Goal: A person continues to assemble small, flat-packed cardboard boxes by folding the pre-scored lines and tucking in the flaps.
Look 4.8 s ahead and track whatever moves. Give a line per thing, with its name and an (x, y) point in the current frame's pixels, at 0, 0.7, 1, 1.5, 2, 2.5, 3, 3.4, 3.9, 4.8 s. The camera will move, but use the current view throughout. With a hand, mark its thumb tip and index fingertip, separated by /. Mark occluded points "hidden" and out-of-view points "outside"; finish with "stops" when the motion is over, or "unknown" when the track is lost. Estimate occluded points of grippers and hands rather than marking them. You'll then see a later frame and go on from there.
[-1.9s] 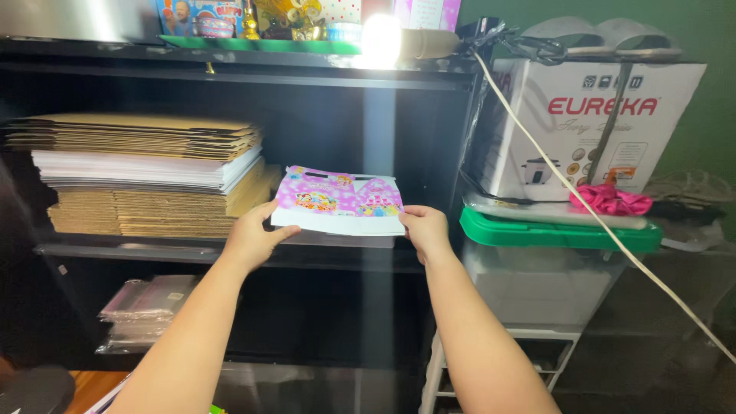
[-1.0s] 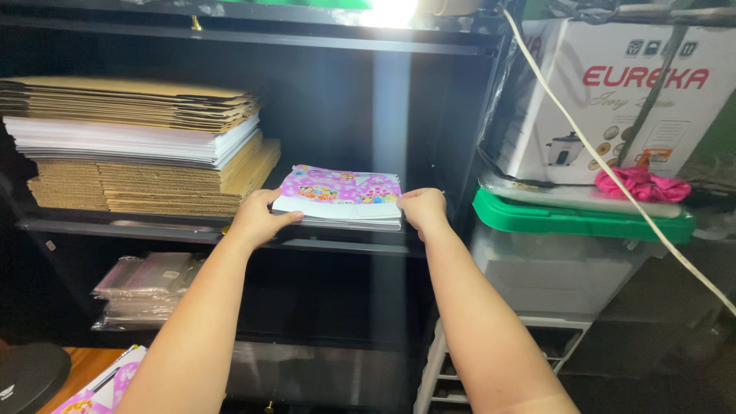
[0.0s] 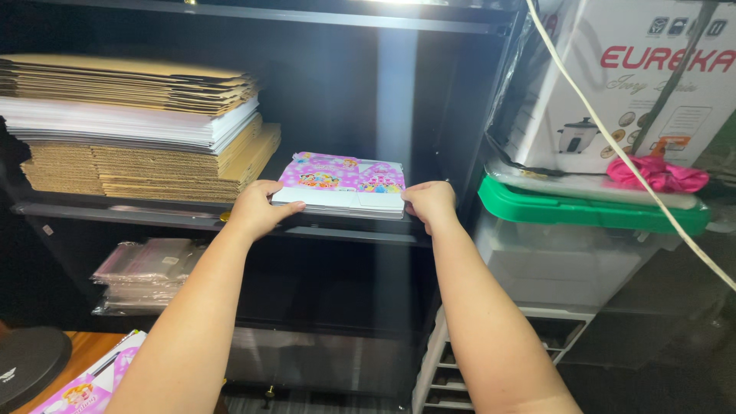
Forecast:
pink princess flat-packed box: (92, 386) (92, 386) (92, 386) (92, 386) (92, 386) outside outside outside outside outside
left hand: (306, 207)/(284, 185) (264, 223)/(249, 203) (153, 335)/(138, 317) outside outside outside outside outside outside outside
right hand: (404, 200)/(407, 193) (415, 192)/(420, 182) (338, 223)/(335, 215) (177, 340)/(173, 332) outside outside outside outside (173, 379)/(177, 362) (185, 375)/(186, 363)

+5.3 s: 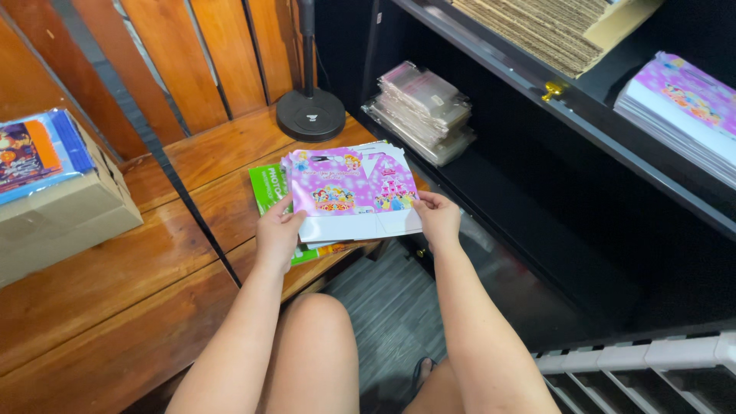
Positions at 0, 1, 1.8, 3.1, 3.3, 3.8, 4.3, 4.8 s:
pink princess flat-packed box: (354, 195) (556, 163) outside (731, 118) (728, 118) (728, 118) (732, 120) (703, 106)
left hand: (305, 213)/(291, 194) (456, 182)/(451, 130) (683, 109)/(662, 52) (671, 115)/(646, 69) (667, 117)/(643, 72) (661, 118)/(638, 80) (662, 112)/(645, 70) (490, 164)/(494, 151)
right hand: (411, 202)/(414, 193) (690, 239)/(694, 212) outside outside outside outside outside outside

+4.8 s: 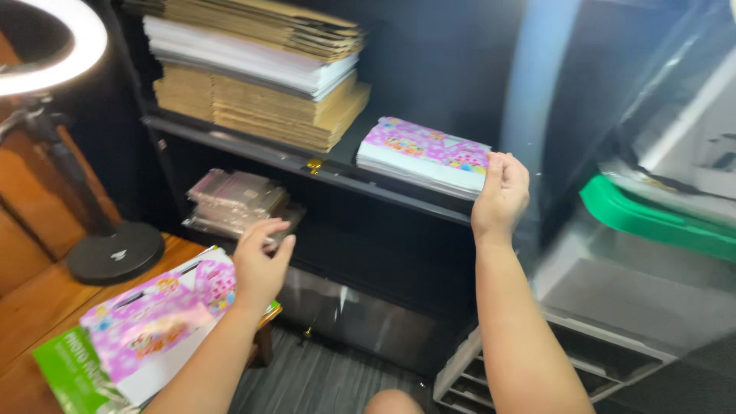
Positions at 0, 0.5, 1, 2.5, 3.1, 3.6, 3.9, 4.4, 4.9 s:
pink princess flat-packed box: (164, 322) (164, 322) (164, 322) (160, 321) (163, 315) (173, 306) (179, 310) (190, 303) (340, 216)
left hand: (289, 238)/(287, 226) (137, 354)/(121, 345) (141, 370)/(101, 360) (124, 356)/(117, 361) (128, 365)/(111, 354) (126, 363)/(110, 351) (126, 362)/(109, 350) (120, 370)/(103, 350) (250, 262)/(245, 233)
right hand: (500, 158)/(488, 157) (291, 253)/(294, 242) (213, 331)/(214, 312) (201, 350)/(215, 319) (248, 303)/(254, 288) (257, 292)/(262, 282) (262, 294)/(266, 280) (283, 289)/(285, 268) (439, 239)/(440, 220)

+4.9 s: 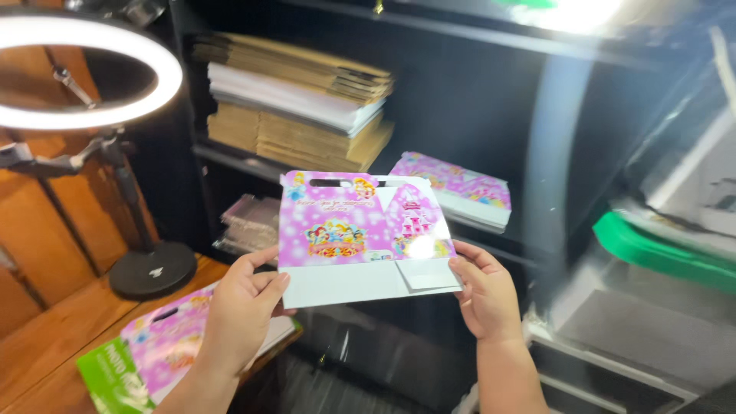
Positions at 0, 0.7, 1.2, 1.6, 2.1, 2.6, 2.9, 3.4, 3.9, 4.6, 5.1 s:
pink princess flat-packed box: (366, 238) (452, 171) (452, 171) (450, 182) (447, 184) (447, 184) (447, 183) (447, 182) (433, 182) stops
left hand: (286, 277)/(281, 252) (415, 184)/(388, 154) (414, 176)/(389, 157) (414, 182)/(390, 159) (409, 187)/(388, 166) (409, 193)/(392, 169) (406, 193)/(392, 171) (404, 193)/(392, 173) (394, 189)/(382, 169) (164, 363)/(153, 355) (169, 391)/(132, 378)
right hand: (450, 262)/(451, 245) (516, 201)/(522, 196) (514, 194)/(522, 191) (505, 196)/(515, 195) (501, 207)/(510, 204) (495, 207)/(516, 200) (488, 224)/(509, 205) (489, 223)/(508, 204) (498, 196)/(519, 184) (299, 277)/(299, 271) (217, 366)/(216, 345)

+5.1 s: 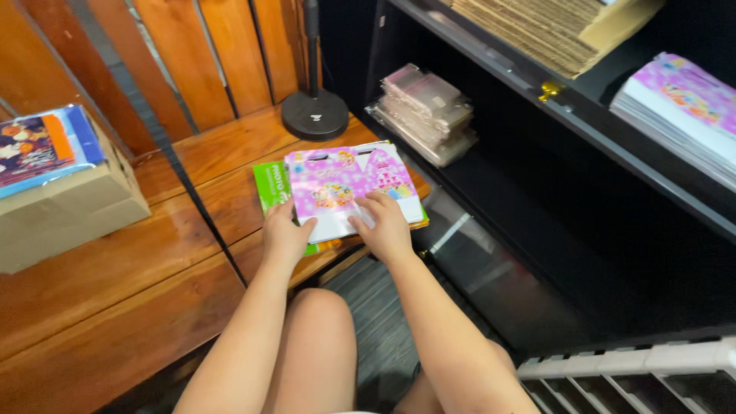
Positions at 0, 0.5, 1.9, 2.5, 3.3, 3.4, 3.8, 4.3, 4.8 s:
pink princess flat-packed box: (352, 190) (349, 188) (351, 180) (391, 166) (716, 116) outside outside outside (724, 122)
left hand: (314, 220)/(291, 198) (315, 218)/(295, 197) (304, 204)/(285, 180) (325, 186)/(305, 156) (627, 142)/(639, 65) (688, 147)/(676, 49) (722, 102)/(725, 25) (701, 107)/(696, 47) (682, 120)/(674, 67)
right hand: (353, 219)/(357, 201) (340, 240)/(351, 209) (415, 203)/(420, 192) (470, 194)/(481, 174) outside outside outside outside outside

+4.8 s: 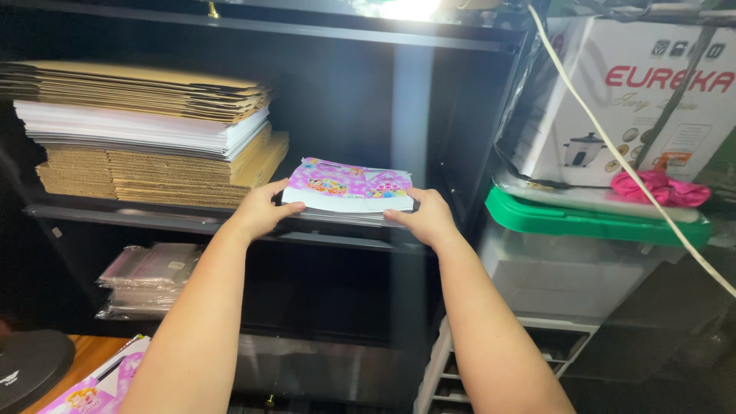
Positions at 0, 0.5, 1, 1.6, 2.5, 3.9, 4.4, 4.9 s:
pink princess flat-packed box: (348, 187) (349, 191) (348, 190) (331, 188) stops
pink princess flat-packed box: (101, 386) (101, 386) (101, 386) (101, 386) (101, 386) outside outside outside
left hand: (309, 207)/(289, 179) (309, 211)/(290, 187) (307, 212)/(290, 188) (223, 271)/(215, 254) outside outside outside outside
right hand: (384, 214)/(409, 191) (383, 219)/(407, 200) (382, 221)/(405, 200) (311, 246)/(316, 232) outside outside outside (186, 379)/(187, 359)

